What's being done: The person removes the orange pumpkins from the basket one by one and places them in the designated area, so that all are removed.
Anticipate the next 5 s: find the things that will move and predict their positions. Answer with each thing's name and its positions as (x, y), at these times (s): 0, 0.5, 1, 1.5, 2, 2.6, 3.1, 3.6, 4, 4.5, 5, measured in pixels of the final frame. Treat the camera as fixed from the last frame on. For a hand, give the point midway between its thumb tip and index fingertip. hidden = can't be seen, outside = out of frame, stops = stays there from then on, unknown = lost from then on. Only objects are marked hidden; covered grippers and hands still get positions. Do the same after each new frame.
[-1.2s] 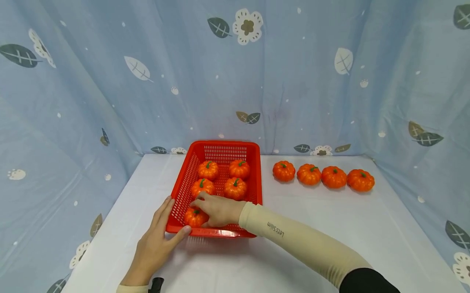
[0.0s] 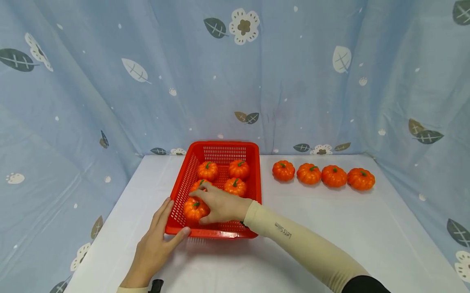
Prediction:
small orange pumpkin: (196, 209) (205, 191) (243, 174) (282, 180) (293, 191) (289, 203) stops
right hand: (191, 211) (200, 192) (238, 176) (278, 180) (289, 193) (287, 204) (288, 202) (283, 190) (264, 187) (239, 181) (225, 180)

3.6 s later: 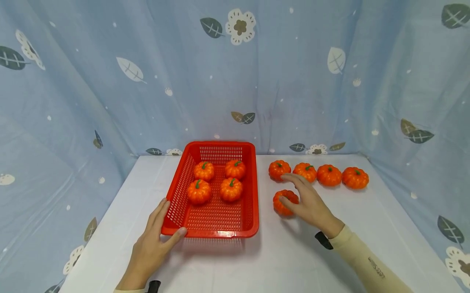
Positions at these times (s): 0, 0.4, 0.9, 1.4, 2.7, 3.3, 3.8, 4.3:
small orange pumpkin: (231, 190) (231, 190) (231, 190) (231, 190) (225, 182) (248, 166) (300, 174) (315, 185)
right hand: (279, 190) (261, 187) (235, 181) (222, 180) (217, 184) (244, 166) (296, 173) (310, 185)

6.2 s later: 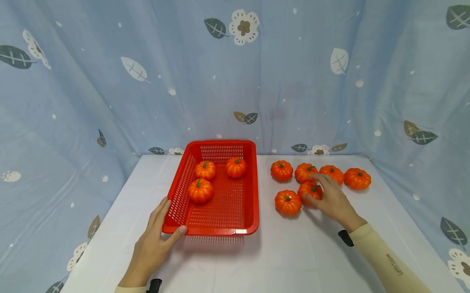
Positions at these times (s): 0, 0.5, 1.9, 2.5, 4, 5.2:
small orange pumpkin: (201, 190) (201, 190) (201, 190) (201, 190) (194, 183) (297, 168)
right hand: (306, 188) (281, 183) (191, 160) (193, 182) (190, 183) (296, 171)

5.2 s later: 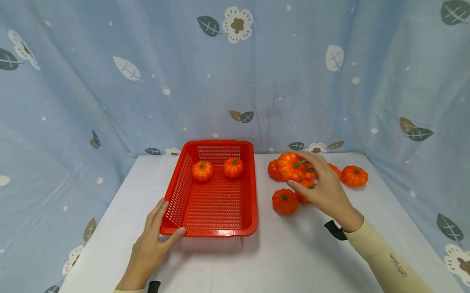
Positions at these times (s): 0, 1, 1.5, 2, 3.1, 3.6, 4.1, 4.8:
small orange pumpkin: (292, 168) (329, 205) (327, 209) (336, 210) stops
right hand: (292, 170) (335, 205) (333, 209) (339, 201) (261, 189) (238, 172) (227, 164) (224, 168)

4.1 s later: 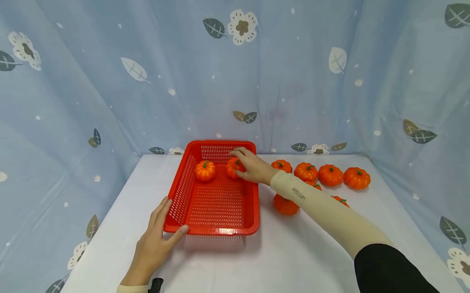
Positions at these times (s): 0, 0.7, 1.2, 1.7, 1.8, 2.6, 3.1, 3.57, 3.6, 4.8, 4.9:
small orange pumpkin: (234, 168) (233, 168) (231, 168) (232, 158) (235, 156) (257, 162) (283, 164) (316, 165) (320, 165) (355, 190) (355, 191)
right hand: (230, 164) (227, 168) (226, 169) (226, 158) (228, 156) (251, 164) (280, 166) (314, 167) (317, 167) (353, 190) (353, 190)

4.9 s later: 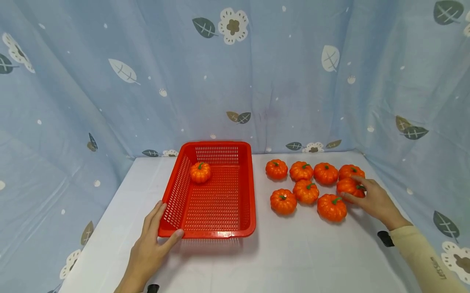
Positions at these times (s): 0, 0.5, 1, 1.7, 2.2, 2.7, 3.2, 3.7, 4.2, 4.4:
right hand: (348, 187) (348, 188) (346, 180) (289, 175) (225, 180) (192, 163) (181, 158) (187, 169) (190, 176) (190, 178)

